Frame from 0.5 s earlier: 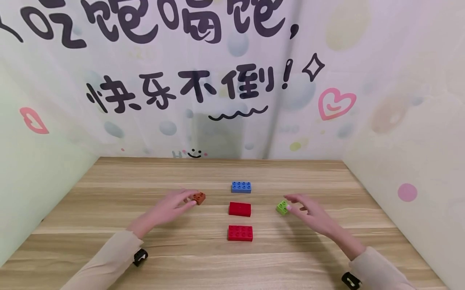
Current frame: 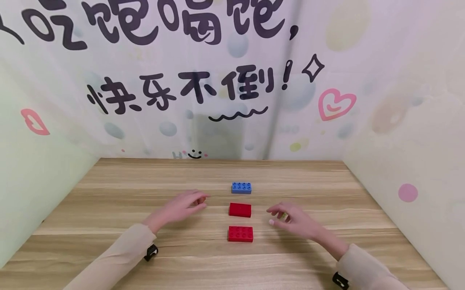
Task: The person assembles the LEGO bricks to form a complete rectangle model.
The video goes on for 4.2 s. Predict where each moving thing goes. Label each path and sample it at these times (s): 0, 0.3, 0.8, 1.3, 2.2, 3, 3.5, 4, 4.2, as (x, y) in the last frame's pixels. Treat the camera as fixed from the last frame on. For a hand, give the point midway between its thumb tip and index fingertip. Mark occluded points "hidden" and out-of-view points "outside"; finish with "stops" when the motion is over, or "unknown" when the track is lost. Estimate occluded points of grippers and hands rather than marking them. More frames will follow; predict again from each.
red rectangular LEGO brick: (240, 209) (240, 209) (240, 209) (240, 209) (237, 211) (228, 217) (230, 219) stops
red rectangular LEGO brick: (240, 234) (240, 234) (240, 234) (240, 234) (245, 233) (256, 226) (259, 221) stops
left hand: (207, 201) (212, 202) (220, 205) (229, 207) (229, 210) (220, 217) (222, 220) (225, 220) (226, 220)
right hand: (268, 216) (262, 224) (253, 234) (250, 233) (252, 233) (265, 226) (267, 221) (264, 219) (263, 219)

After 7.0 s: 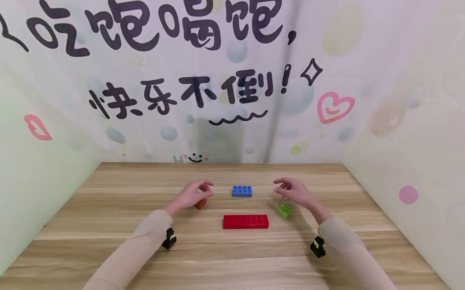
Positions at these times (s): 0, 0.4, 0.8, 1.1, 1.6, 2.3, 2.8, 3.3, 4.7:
blue rectangular LEGO brick: (242, 191) (242, 191) (242, 191) (242, 191) (242, 191) (242, 193) (241, 194) (242, 195) (245, 201)
left hand: (213, 189) (219, 187) (223, 187) (227, 189) (230, 189) (232, 192) (233, 193) (233, 196) (235, 201)
right hand: (273, 186) (268, 182) (265, 184) (259, 186) (253, 190) (249, 192) (249, 193) (250, 195) (253, 201)

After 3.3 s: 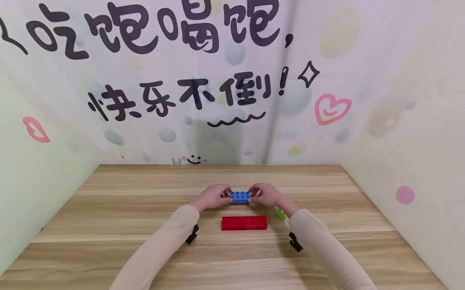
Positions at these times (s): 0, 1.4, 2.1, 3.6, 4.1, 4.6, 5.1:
blue rectangular LEGO brick: (240, 197) (244, 202) (245, 204) (246, 215) stops
left hand: (231, 197) (234, 202) (235, 205) (238, 216) stops
right hand: (248, 196) (251, 202) (253, 204) (254, 215) (253, 217) stops

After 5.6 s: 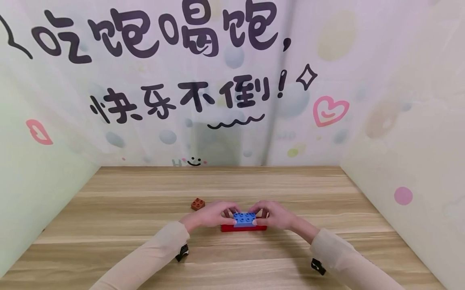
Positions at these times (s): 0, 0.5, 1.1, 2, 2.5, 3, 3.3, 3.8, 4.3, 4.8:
right hand: (249, 217) (249, 218) (249, 218) (249, 218) (246, 217) (246, 218) (247, 217) (252, 207) (269, 196) (280, 197)

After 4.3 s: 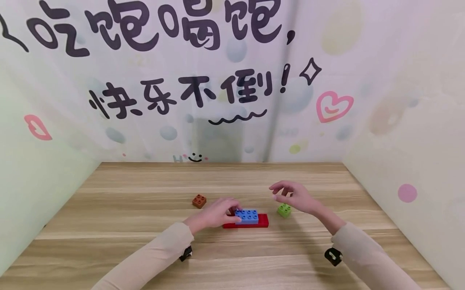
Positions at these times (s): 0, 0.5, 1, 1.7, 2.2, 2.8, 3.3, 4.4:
lime green square LEGO brick: (284, 210) (284, 210) (284, 210) (285, 210) (284, 211) (283, 212) (277, 213) (267, 214)
right hand: (271, 194) (282, 194) (286, 203) (283, 210) (282, 212) (282, 211) (276, 213) (265, 215)

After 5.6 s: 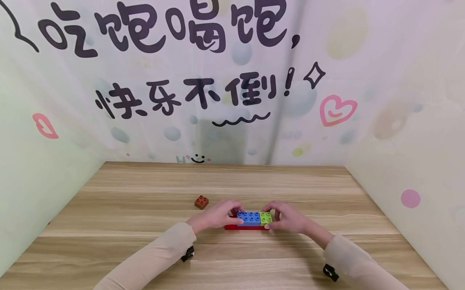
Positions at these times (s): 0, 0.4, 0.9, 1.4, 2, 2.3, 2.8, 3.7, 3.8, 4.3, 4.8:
left hand: (243, 218) (243, 218) (243, 218) (243, 218) (243, 218) (243, 218) (243, 218) (243, 218) (243, 219) (227, 207) (204, 201)

